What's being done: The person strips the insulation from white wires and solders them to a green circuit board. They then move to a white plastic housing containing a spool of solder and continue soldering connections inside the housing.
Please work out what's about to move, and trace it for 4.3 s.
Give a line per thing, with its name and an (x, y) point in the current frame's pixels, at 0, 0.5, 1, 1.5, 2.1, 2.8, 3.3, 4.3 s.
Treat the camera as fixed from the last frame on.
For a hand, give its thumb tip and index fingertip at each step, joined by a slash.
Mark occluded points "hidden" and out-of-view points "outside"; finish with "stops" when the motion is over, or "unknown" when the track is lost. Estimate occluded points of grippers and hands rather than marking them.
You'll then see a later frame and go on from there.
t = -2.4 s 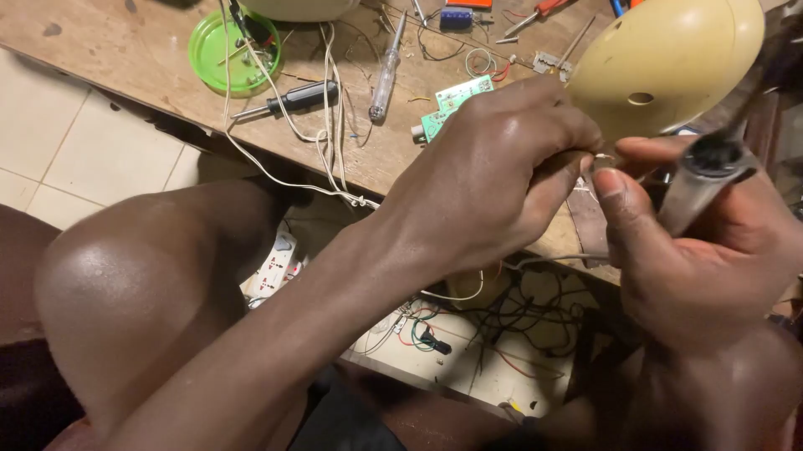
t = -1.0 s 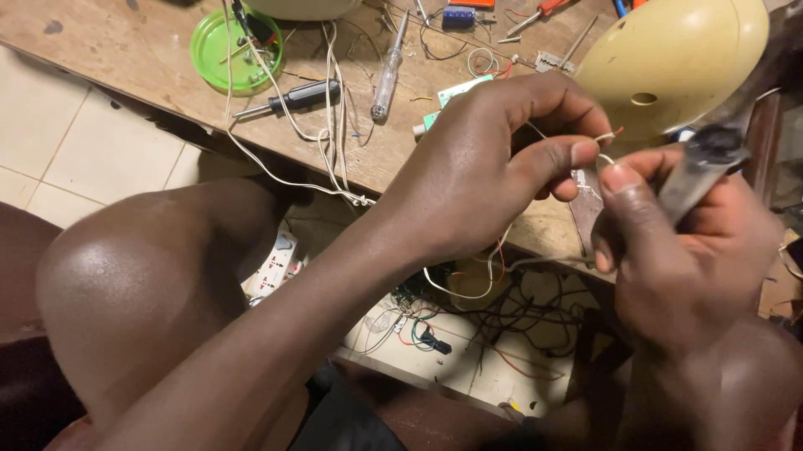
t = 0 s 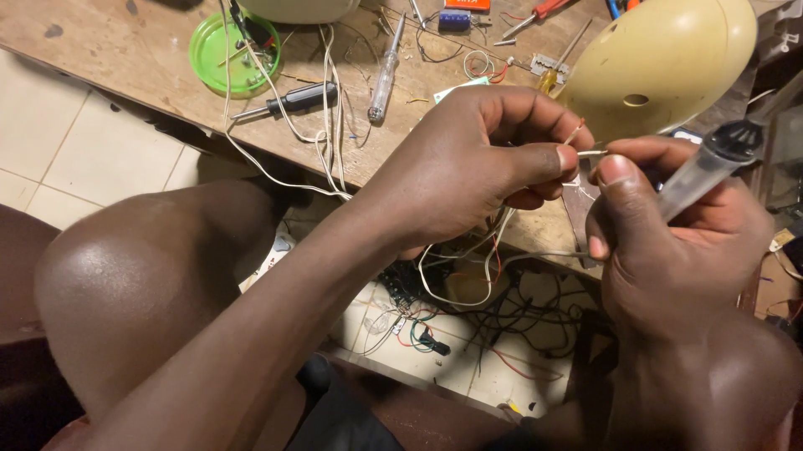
soldering iron with clear handle: (729, 147) (660, 145) (750, 122) outside (742, 155) (668, 170) (684, 174) (720, 184)
white two-core wire: (494, 246) (492, 253) (507, 310) (517, 264) (511, 284) (499, 293) (512, 280) (505, 301)
left hand: (578, 157)/(584, 154) (589, 171)/(575, 179) (637, 159)/(647, 173) (606, 136)/(617, 149) (610, 167)/(607, 178) (604, 182)/(602, 187) (611, 148)/(616, 163) (598, 192)/(602, 216)
right hand: (609, 157)/(610, 157) (599, 171)/(594, 176) (658, 170)/(662, 169) (711, 170)/(718, 175) (623, 164)/(652, 179) (604, 176)/(652, 163) outside/(789, 170) (609, 188)/(644, 192)

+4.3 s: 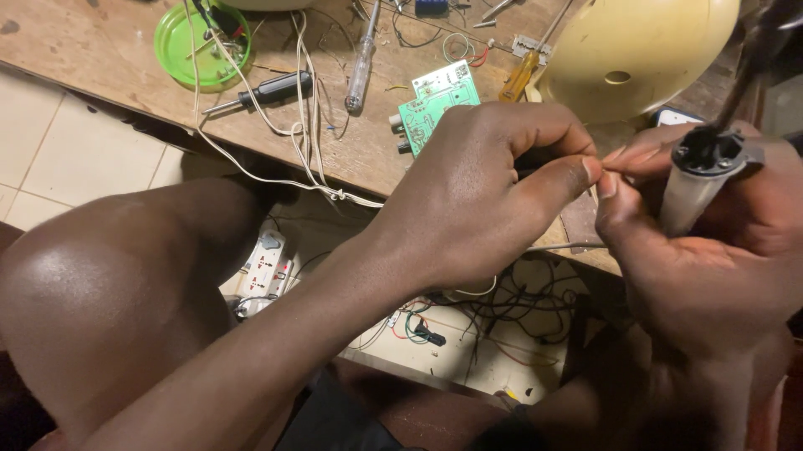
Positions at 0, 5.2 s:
soldering iron with clear handle: (708, 155) (745, 125)
white two-core wire: (492, 286) (567, 306)
left hand: (582, 168)/(587, 194) (543, 271)/(552, 276)
right hand: (595, 166)/(631, 168) (660, 187)/(670, 169)

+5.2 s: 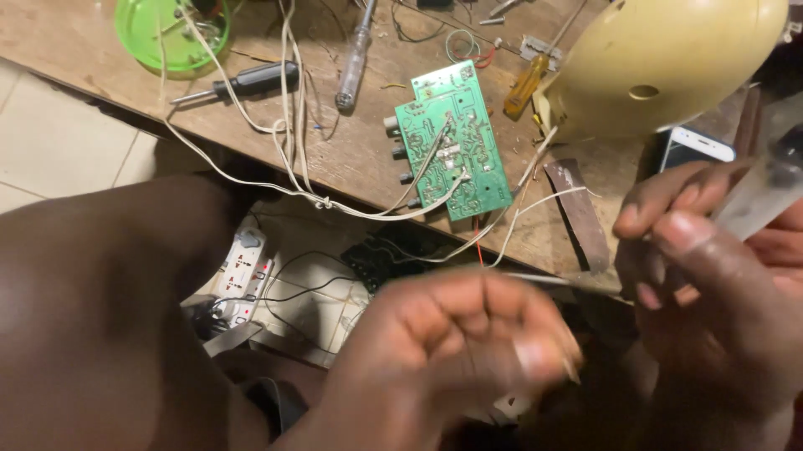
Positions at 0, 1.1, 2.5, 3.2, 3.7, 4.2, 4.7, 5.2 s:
soldering iron with clear handle: (780, 165) (642, 219) (623, 290) (646, 158) (587, 220) (659, 154) (624, 226) (651, 153)
white two-core wire: (568, 363) (514, 263) (500, 280) (479, 282) (460, 256) (467, 254) (461, 258) (472, 250)
left hand: (543, 321)/(551, 322) (493, 248)/(498, 266) (483, 249)/(497, 219) (468, 226)/(442, 216) (452, 217)/(419, 213) (457, 213)/(430, 210) (460, 215)/(429, 215) (469, 218)/(431, 220)
right hand: (677, 227)/(687, 207) (532, 260)/(572, 252) (535, 264)/(565, 300) (514, 259)/(551, 242) (473, 222)/(517, 240) (514, 230)/(556, 219) (488, 221)/(540, 256) (508, 237)/(566, 249)

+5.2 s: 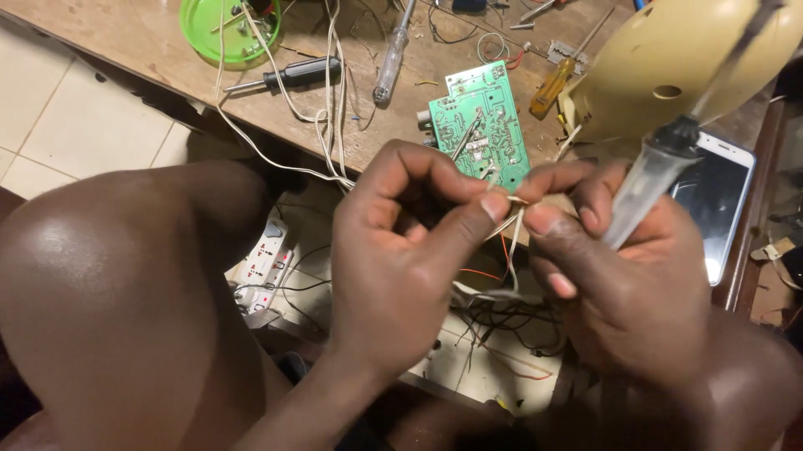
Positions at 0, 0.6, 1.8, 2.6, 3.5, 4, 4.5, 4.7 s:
soldering iron with clear handle: (671, 143) (656, 145) (666, 236) (662, 160) (686, 160) (703, 163) (673, 178) (659, 183)
white two-core wire: (499, 229) (506, 251) (518, 262) (499, 235) (484, 228) (483, 224) (473, 239) (474, 239)
left hand: (499, 198)/(465, 198) (500, 207)/(473, 210) (517, 231)/(515, 230) (504, 205)/(500, 206) (354, 25)/(353, 39) (444, 79)/(448, 88) (510, 180)/(503, 184) (510, 180)/(508, 184)
right hand: (533, 221)/(588, 231) (526, 220)/(580, 236) (545, 221)/(593, 258) (532, 213)/(591, 233) (549, 206)/(611, 232) (553, 197)/(617, 226) (523, 215)/(589, 234) (527, 215)/(585, 239)

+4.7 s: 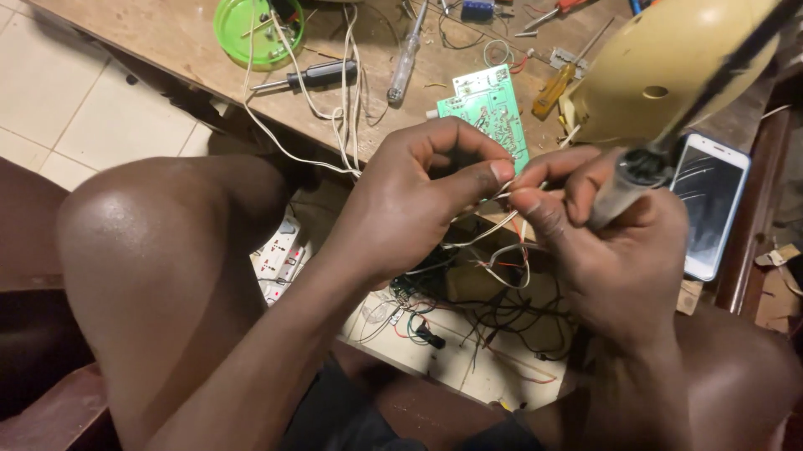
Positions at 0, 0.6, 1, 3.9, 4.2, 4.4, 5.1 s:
soldering iron with clear handle: (640, 169) (680, 200) (765, 192) hidden hidden (721, 180) (723, 146)
white two-core wire: (474, 222) (499, 217) (512, 202) (616, 270) (551, 210) (531, 206) (514, 227)
left hand: (508, 167)/(506, 173) (525, 184)/(533, 189) (504, 166)/(484, 140) (294, 248)/(279, 242) (246, 218)/(241, 225) (301, 152)/(286, 163) (555, 151)/(550, 164)
right hand: (523, 200)/(574, 221) (555, 170)/(598, 214) (592, 164)/(650, 209) (752, 224)/(751, 243) (623, 180)/(632, 173) (601, 167)/(628, 195) (571, 166)/(636, 199)

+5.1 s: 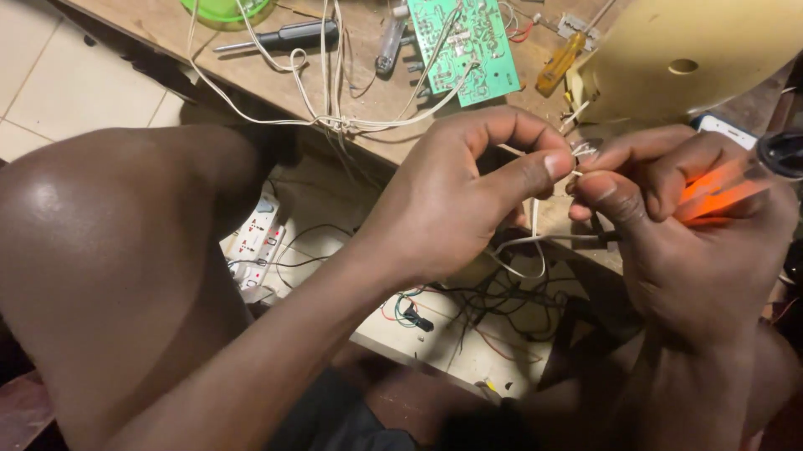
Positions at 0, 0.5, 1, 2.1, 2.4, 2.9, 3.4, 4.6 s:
soldering iron with clear handle: (775, 159) (782, 154) (766, 161) (750, 199) (752, 184) (751, 187) (769, 165) (737, 140)
left hand: (569, 156)/(560, 169) (541, 153)/(543, 171) (531, 144)/(533, 143) (538, 158)/(536, 167) (542, 160)/(541, 171) (551, 168)/(553, 189) (553, 174)/(553, 184) (543, 175)/(540, 184)
right hand: (584, 171)/(660, 215) (587, 164)/(658, 212) (586, 140)/(645, 211) (579, 151)/(640, 210) (576, 158)/(641, 199) (571, 171)/(648, 211) (594, 177)/(665, 210) (569, 171)/(633, 200)

